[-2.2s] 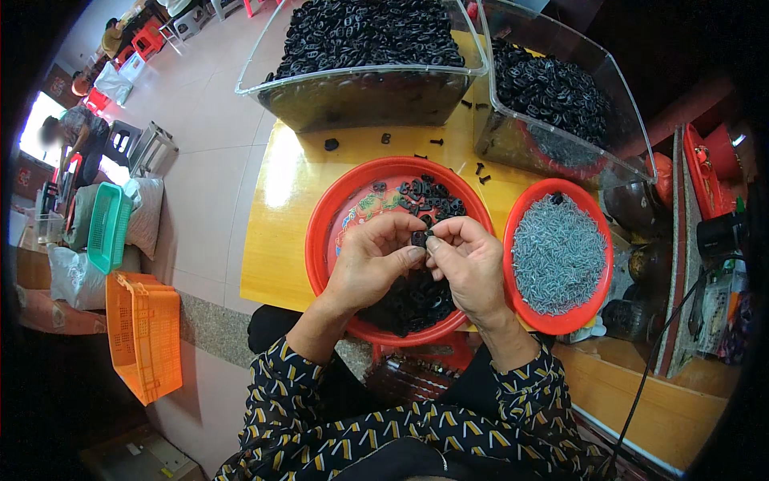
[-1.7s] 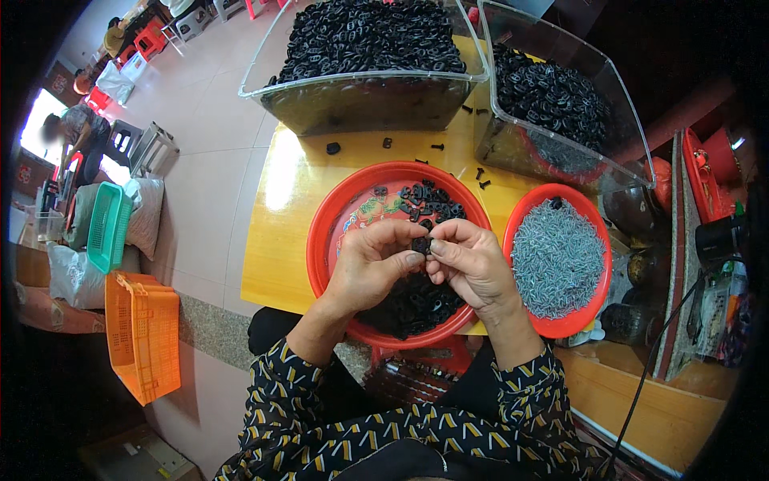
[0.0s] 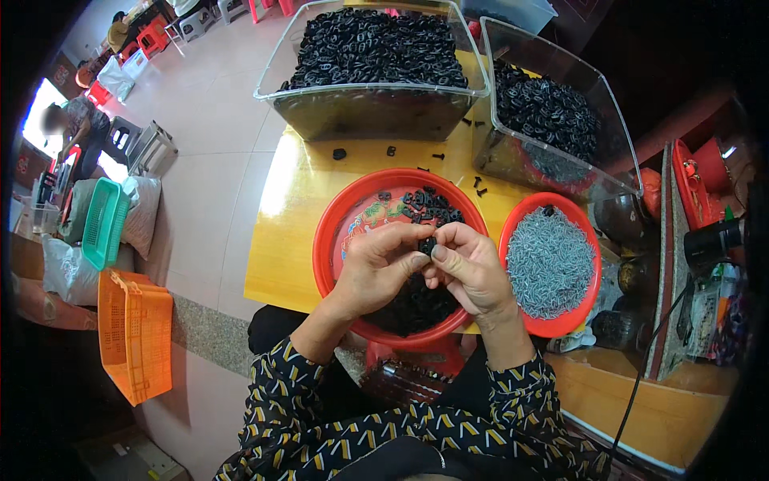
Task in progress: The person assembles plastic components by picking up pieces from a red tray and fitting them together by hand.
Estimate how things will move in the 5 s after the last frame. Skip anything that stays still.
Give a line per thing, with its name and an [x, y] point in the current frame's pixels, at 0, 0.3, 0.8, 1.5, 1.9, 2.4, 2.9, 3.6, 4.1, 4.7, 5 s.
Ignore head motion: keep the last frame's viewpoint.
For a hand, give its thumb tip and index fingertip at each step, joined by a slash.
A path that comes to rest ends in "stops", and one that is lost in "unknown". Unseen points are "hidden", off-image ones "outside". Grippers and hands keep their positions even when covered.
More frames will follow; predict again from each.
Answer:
left hand: [422, 259]/[428, 232] [422, 258]/[428, 224] [416, 251]/[420, 224] [421, 252]/[423, 228] [421, 250]/[424, 227] [423, 251]/[425, 227] [422, 251]/[424, 226] [420, 251]/[423, 246] [361, 214]/[361, 203] [352, 203]/[352, 195] [347, 201]/[348, 194]
right hand: [438, 250]/[435, 243] [442, 238]/[440, 240] [434, 239]/[430, 236] [432, 249]/[431, 239] [440, 237]/[435, 226] [437, 241]/[433, 229] [430, 247]/[432, 228] [427, 244]/[431, 243] [430, 229]/[423, 216] [405, 228]/[402, 218] [431, 210]/[432, 201]

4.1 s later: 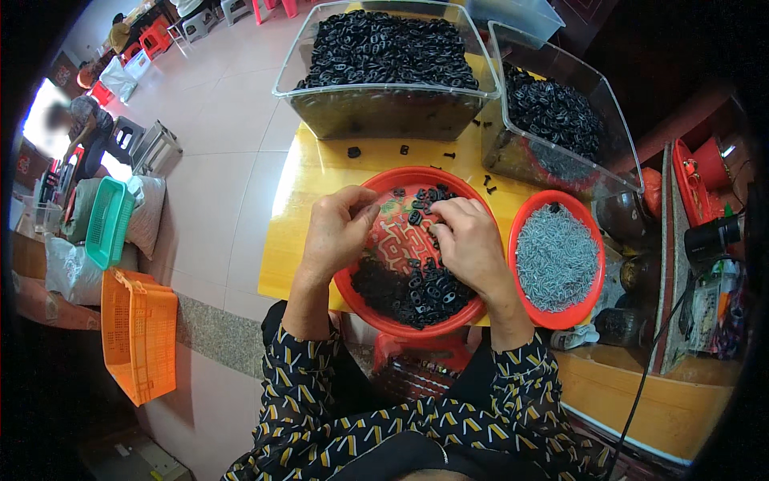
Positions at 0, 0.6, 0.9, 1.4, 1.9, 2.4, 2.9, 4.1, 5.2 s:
left hand: [377, 209]/[376, 199] [368, 199]/[368, 192] [363, 197]/[363, 190] [379, 209]/[383, 200] [398, 233]/[399, 223] [400, 224]/[402, 214] [414, 223]/[415, 220] [430, 236]/[432, 237] [426, 235]/[427, 231]
right hand: [443, 224]/[437, 211] [418, 224]/[415, 214] [444, 205]/[446, 197] [445, 243]/[444, 231] [423, 263]/[419, 255] [426, 257]/[422, 246] [440, 235]/[436, 227] [438, 241]/[438, 234] [442, 234]/[438, 229]

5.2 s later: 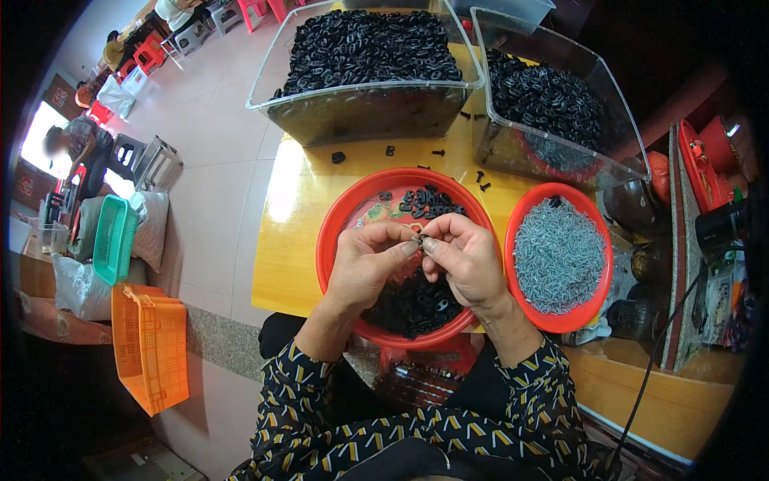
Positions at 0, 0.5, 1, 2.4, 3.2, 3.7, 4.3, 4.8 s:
small black plastic insert: [421, 240] [420, 248] [424, 246] [448, 217] [444, 225] [435, 230] stops
left hand: [412, 242]/[413, 237] [408, 252]/[407, 248] [416, 252]/[413, 245] [423, 281]/[437, 265] [405, 232]/[409, 219] [407, 237]/[405, 223] [403, 233]/[400, 213] [407, 238]/[412, 218]
right hand: [429, 240]/[425, 234] [426, 244]/[424, 239] [432, 239]/[429, 238] [454, 218]/[452, 213] [453, 218]/[446, 217] [442, 229]/[437, 222] [441, 227]/[435, 224] [439, 233]/[438, 230]

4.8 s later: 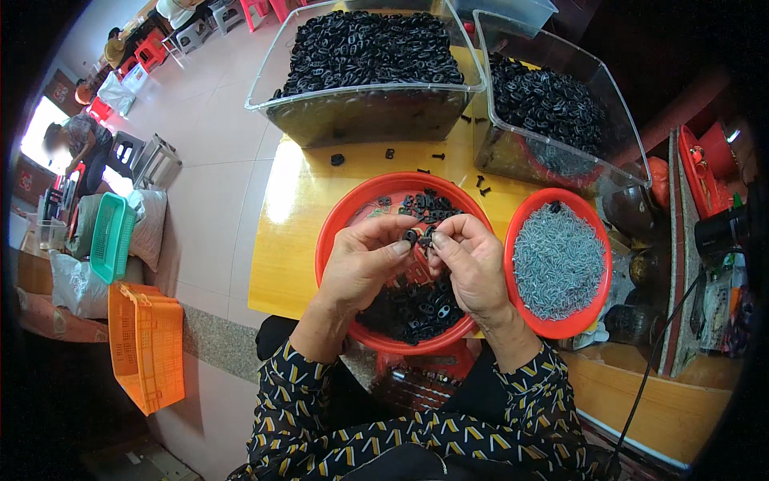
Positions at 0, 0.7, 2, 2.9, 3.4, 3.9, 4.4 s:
small black plastic insert: [430, 236] [431, 240] [426, 243] [442, 226] [437, 235] [433, 239] [431, 240]
left hand: [406, 243]/[411, 222] [410, 244]/[415, 224] [417, 254]/[421, 230] [408, 239]/[409, 222] [413, 244]/[416, 225] [415, 247]/[419, 227] [418, 253]/[422, 230]
right hand: [439, 237]/[437, 234] [436, 244]/[436, 239] [434, 243]/[428, 241] [450, 226]/[441, 231] [444, 237]/[438, 234] [439, 241]/[433, 239] [436, 243]/[433, 241]

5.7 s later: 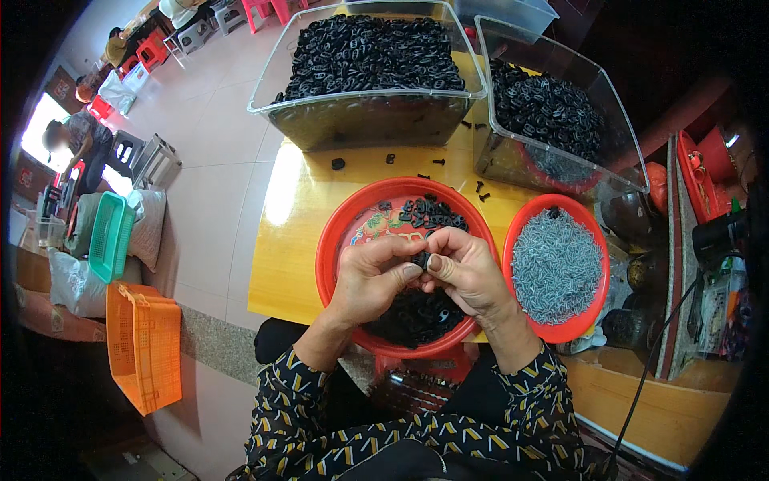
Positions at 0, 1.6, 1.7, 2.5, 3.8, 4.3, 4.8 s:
left hand: [418, 267]/[424, 248] [388, 246]/[391, 233] [387, 249]/[390, 236] [396, 283]/[403, 279] [392, 242]/[397, 230] [373, 230]/[376, 220] [388, 242]/[385, 233]
right hand: [432, 258]/[426, 250] [517, 151]/[503, 154] [492, 173]/[481, 176] [431, 245]/[428, 236] [434, 240]/[433, 233] stops

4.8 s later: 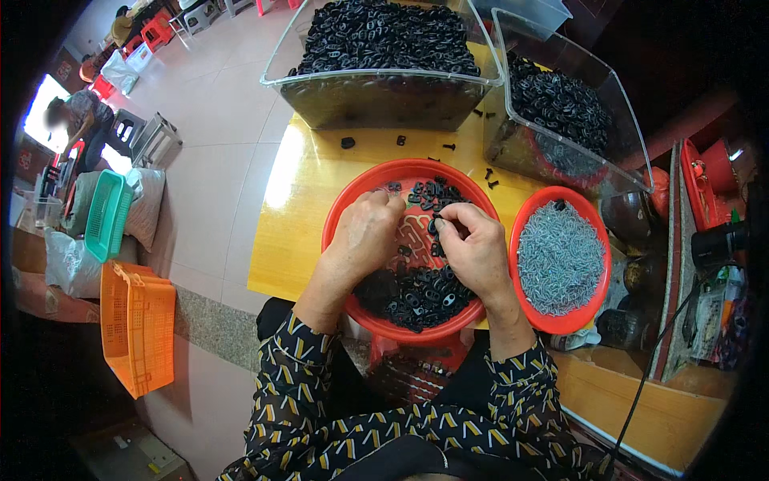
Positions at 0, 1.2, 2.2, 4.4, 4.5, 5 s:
small black plastic insert: [436, 218] [434, 226] [436, 227] [442, 230] [445, 229] [453, 220]
left hand: [396, 224]/[393, 215] [419, 218]/[425, 222] [429, 230]/[432, 233] [438, 239]/[443, 227] [437, 236]/[443, 223] [417, 224]/[420, 213]
right hand: [442, 223]/[445, 217] [437, 233]/[434, 227] [435, 238]/[432, 234] [450, 230]/[447, 229] [452, 228]/[449, 229] [459, 220]/[453, 220]

